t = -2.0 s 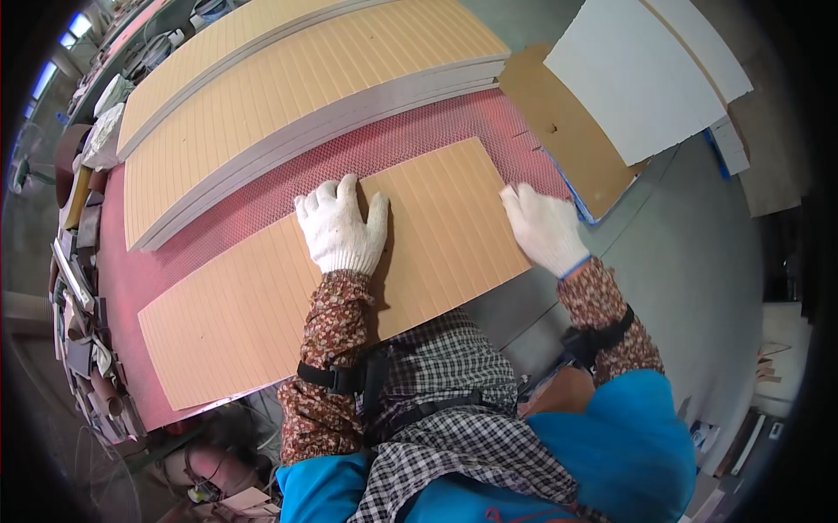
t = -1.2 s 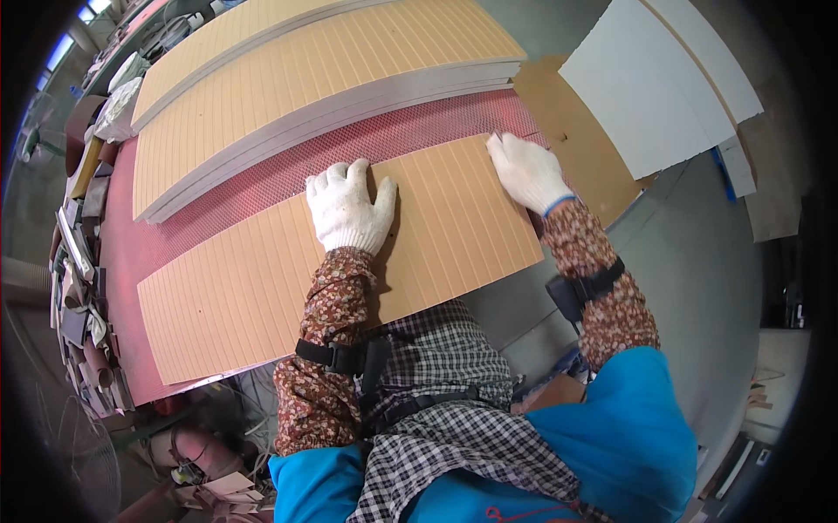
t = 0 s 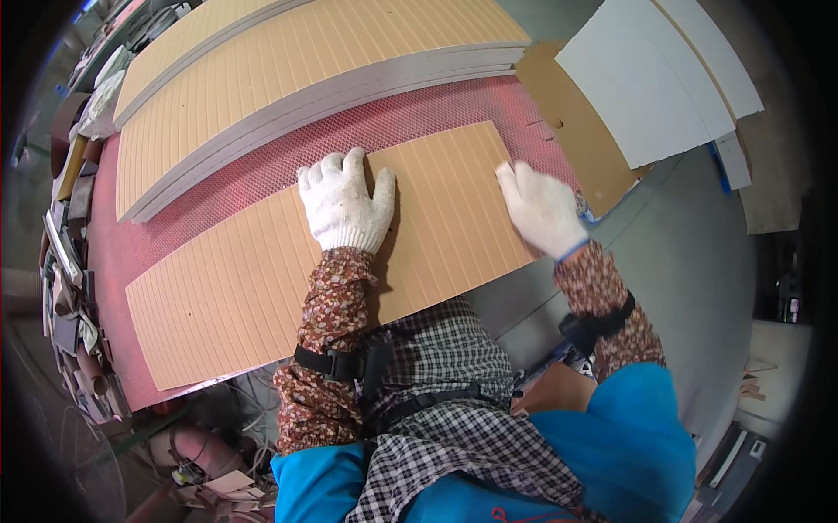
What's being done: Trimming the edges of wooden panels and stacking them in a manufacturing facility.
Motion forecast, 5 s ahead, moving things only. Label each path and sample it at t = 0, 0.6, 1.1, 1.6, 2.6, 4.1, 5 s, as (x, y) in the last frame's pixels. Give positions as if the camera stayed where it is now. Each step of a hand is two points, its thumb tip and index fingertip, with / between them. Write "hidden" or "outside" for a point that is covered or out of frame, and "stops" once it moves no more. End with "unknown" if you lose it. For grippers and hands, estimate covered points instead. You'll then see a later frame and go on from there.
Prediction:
small folded sandpaper piece: (504, 167) (481, 112) (539, 257) (526, 254) (493, 153) (454, 101) (522, 269)
right hand: (507, 183)/(510, 181) (482, 125)/(490, 131) (530, 270)/(539, 263) (525, 267)/(530, 259) (500, 175)/(496, 158) (451, 112)/(461, 117) (513, 280)/(527, 282)

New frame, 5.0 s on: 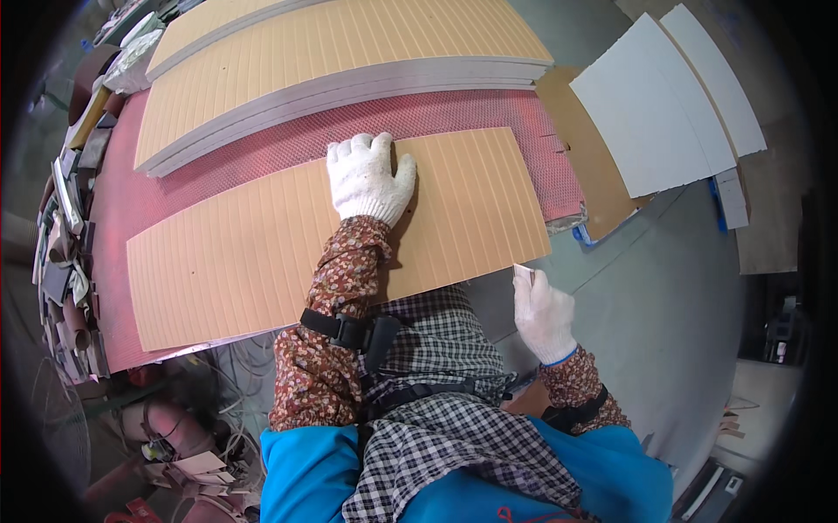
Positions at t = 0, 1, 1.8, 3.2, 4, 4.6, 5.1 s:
small folded sandpaper piece: (524, 271) (485, 148) (508, 230) (455, 103) (508, 273) (488, 250) (447, 109)
right hand: (515, 279)/(527, 284) (488, 164)/(490, 160) (506, 246)/(508, 234) (449, 107)/(463, 119) (498, 280)/(511, 288) (487, 265)/(492, 257) (444, 123)/(453, 124)

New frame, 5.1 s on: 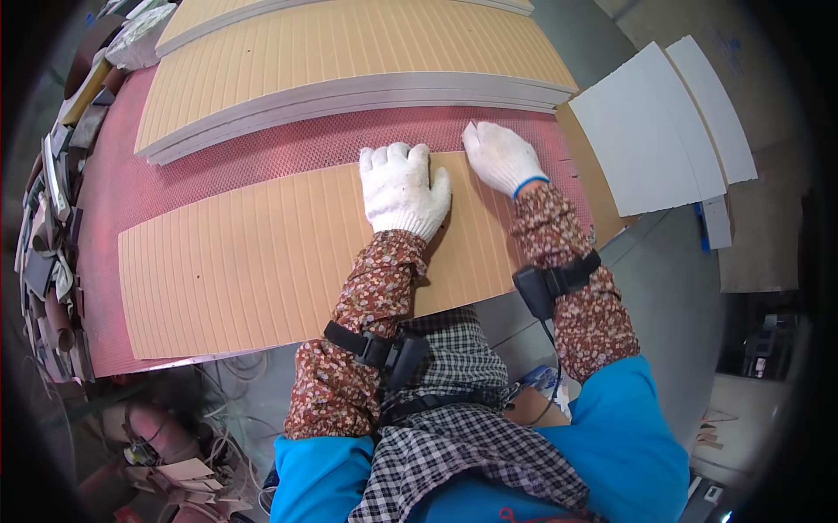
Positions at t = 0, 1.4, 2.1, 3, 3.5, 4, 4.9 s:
grooved tan wooden panel: (364, 245) (365, 241) (364, 243) (349, 239) (348, 209) (364, 214) (427, 208)
small folded sandpaper piece: (471, 124) (500, 285) (462, 118) (494, 278) (481, 272) (471, 266) (520, 256)
left hand: (439, 168)/(422, 153) (440, 167)/(424, 152) (445, 168)/(430, 153) (432, 170)/(419, 154) (172, 251)/(152, 256) (138, 268)/(121, 278) (276, 208)/(253, 200)
right hand: (469, 138)/(474, 139) (495, 299)/(503, 290) (461, 127)/(467, 135) (484, 288)/(499, 298) (476, 284)/(488, 289) (469, 285)/(477, 283) (518, 272)/(523, 266)

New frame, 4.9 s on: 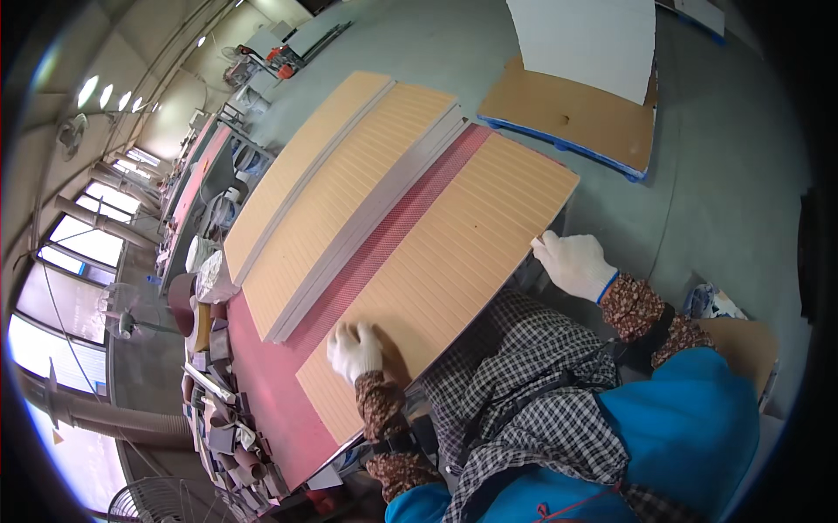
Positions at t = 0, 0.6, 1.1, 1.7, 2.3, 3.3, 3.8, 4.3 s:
grooved tan wooden panel: (443, 268) (442, 289) (432, 307) stops
small folded sandpaper piece: (537, 242) (543, 247) (457, 178) (478, 191) (549, 254) (439, 173) (513, 225) (546, 259)
left hand: (360, 330)/(347, 334) (416, 249)/(406, 247) (421, 248)/(411, 245) (415, 245)/(411, 246) stops
right hand: (543, 255)/(547, 246) (540, 254)/(557, 252) (456, 186)/(477, 185) (479, 199)/(497, 197) (546, 264)/(555, 254) (438, 181)/(454, 178) (513, 237)/(523, 230) (545, 271)/(554, 263)

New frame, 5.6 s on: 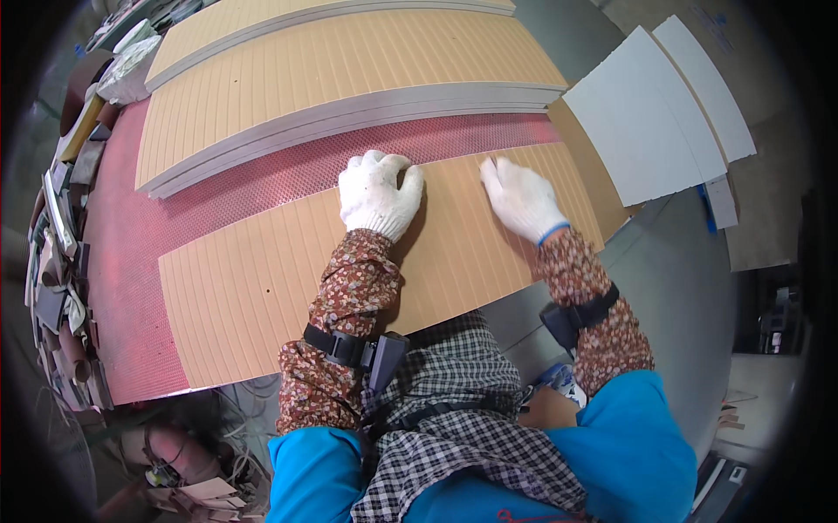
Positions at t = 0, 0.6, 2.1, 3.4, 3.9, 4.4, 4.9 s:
small folded sandpaper piece: (490, 161) (524, 292) (491, 190) (474, 162) (462, 139) (512, 289) (504, 299)
right hand: (491, 177)/(494, 175) (516, 301)/(529, 304) (494, 207)/(495, 197) (478, 175)/(483, 180) (462, 156)/(467, 155) (504, 297)/(512, 292) (497, 306)/(510, 310)

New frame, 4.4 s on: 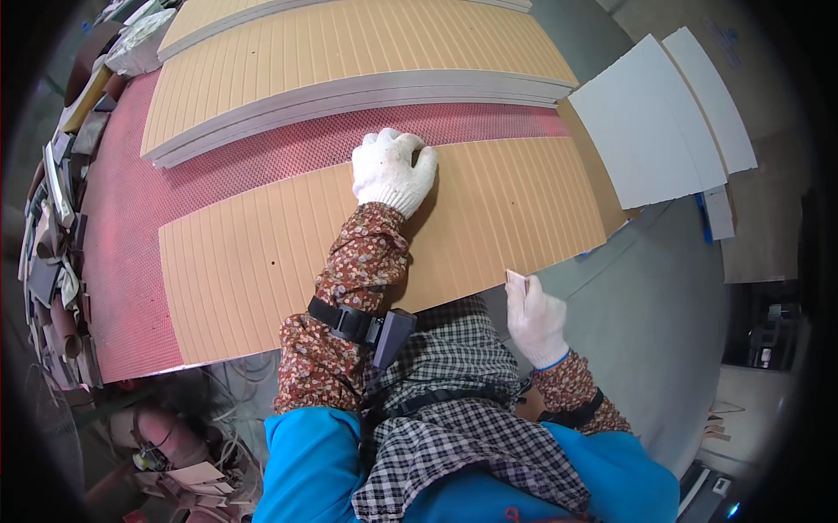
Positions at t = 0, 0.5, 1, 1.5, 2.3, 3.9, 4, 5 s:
grooved tan wooden panel: (393, 235) (393, 235) (393, 238) (393, 238) (391, 236) (389, 235) (389, 234) (418, 209)
small folded sandpaper piece: (516, 277) (507, 287) (470, 149) (461, 127) (498, 291) (495, 280) (493, 279) (486, 268)
left hand: (428, 151)/(417, 148) (429, 152)/(418, 148) (430, 153)/(419, 150) (430, 152)/(420, 150) (424, 147)/(413, 146) (413, 142)/(400, 146) (412, 142)/(400, 147) (199, 263)/(170, 263)
right hand: (507, 284)/(516, 281) (500, 293)/(513, 299) (471, 166)/(477, 165) (459, 148)/(466, 144) (492, 300)/(505, 307) (485, 286)/(498, 289) (486, 289)/(499, 294) (479, 277)/(493, 290)

